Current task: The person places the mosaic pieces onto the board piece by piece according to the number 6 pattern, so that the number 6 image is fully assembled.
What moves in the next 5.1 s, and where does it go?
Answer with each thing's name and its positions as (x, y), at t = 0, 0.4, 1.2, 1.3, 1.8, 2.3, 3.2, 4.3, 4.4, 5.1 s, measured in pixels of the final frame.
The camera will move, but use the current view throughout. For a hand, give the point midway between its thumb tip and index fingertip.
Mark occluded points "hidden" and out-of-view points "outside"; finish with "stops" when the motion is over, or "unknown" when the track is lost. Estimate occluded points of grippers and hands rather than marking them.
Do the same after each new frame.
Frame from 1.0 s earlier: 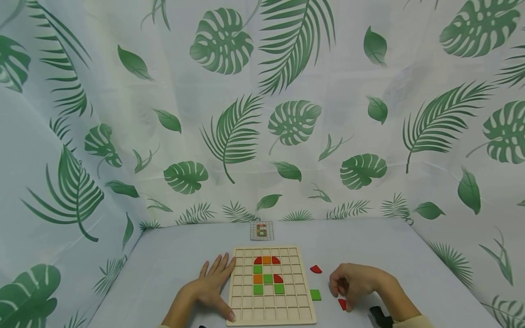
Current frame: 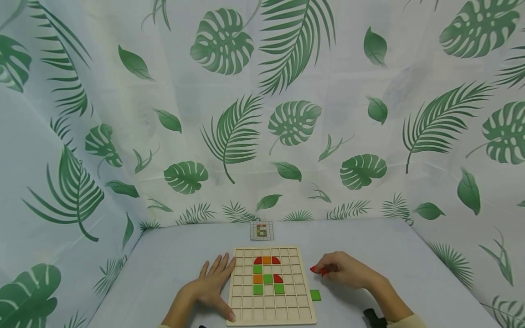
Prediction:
red quarter-circle mosaic piece: (323, 272) (316, 267) (283, 262) (278, 264) (262, 274) (260, 285) (259, 299) stops
right hand: (328, 275) (322, 269) (286, 261) (282, 261) (268, 273) (265, 282) (264, 295) (265, 300) (265, 300) (268, 285)

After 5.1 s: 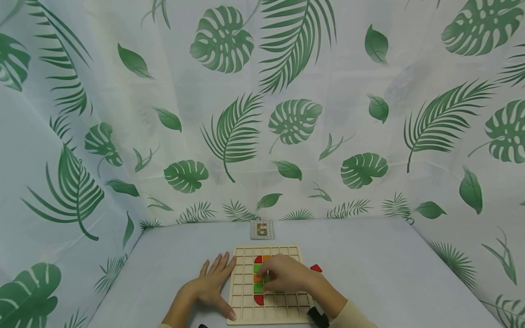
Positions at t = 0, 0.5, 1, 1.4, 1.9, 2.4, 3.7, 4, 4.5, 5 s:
green square mosaic piece: (316, 294) (316, 294) (316, 294) (316, 294) (315, 294) (314, 291) (294, 271) (287, 271) (272, 278) (269, 291)
right hand: (268, 284) (284, 266) (305, 268) (317, 281) (321, 292) (322, 291) (300, 273) (291, 273) (278, 281) (275, 296)

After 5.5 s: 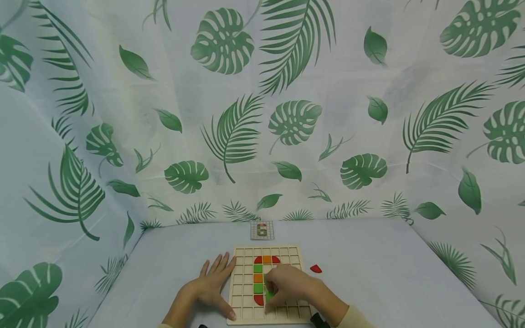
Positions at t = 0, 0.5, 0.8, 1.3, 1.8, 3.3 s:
right hand: (276, 301) (277, 302) (276, 301) (278, 285) (299, 258) (322, 268)

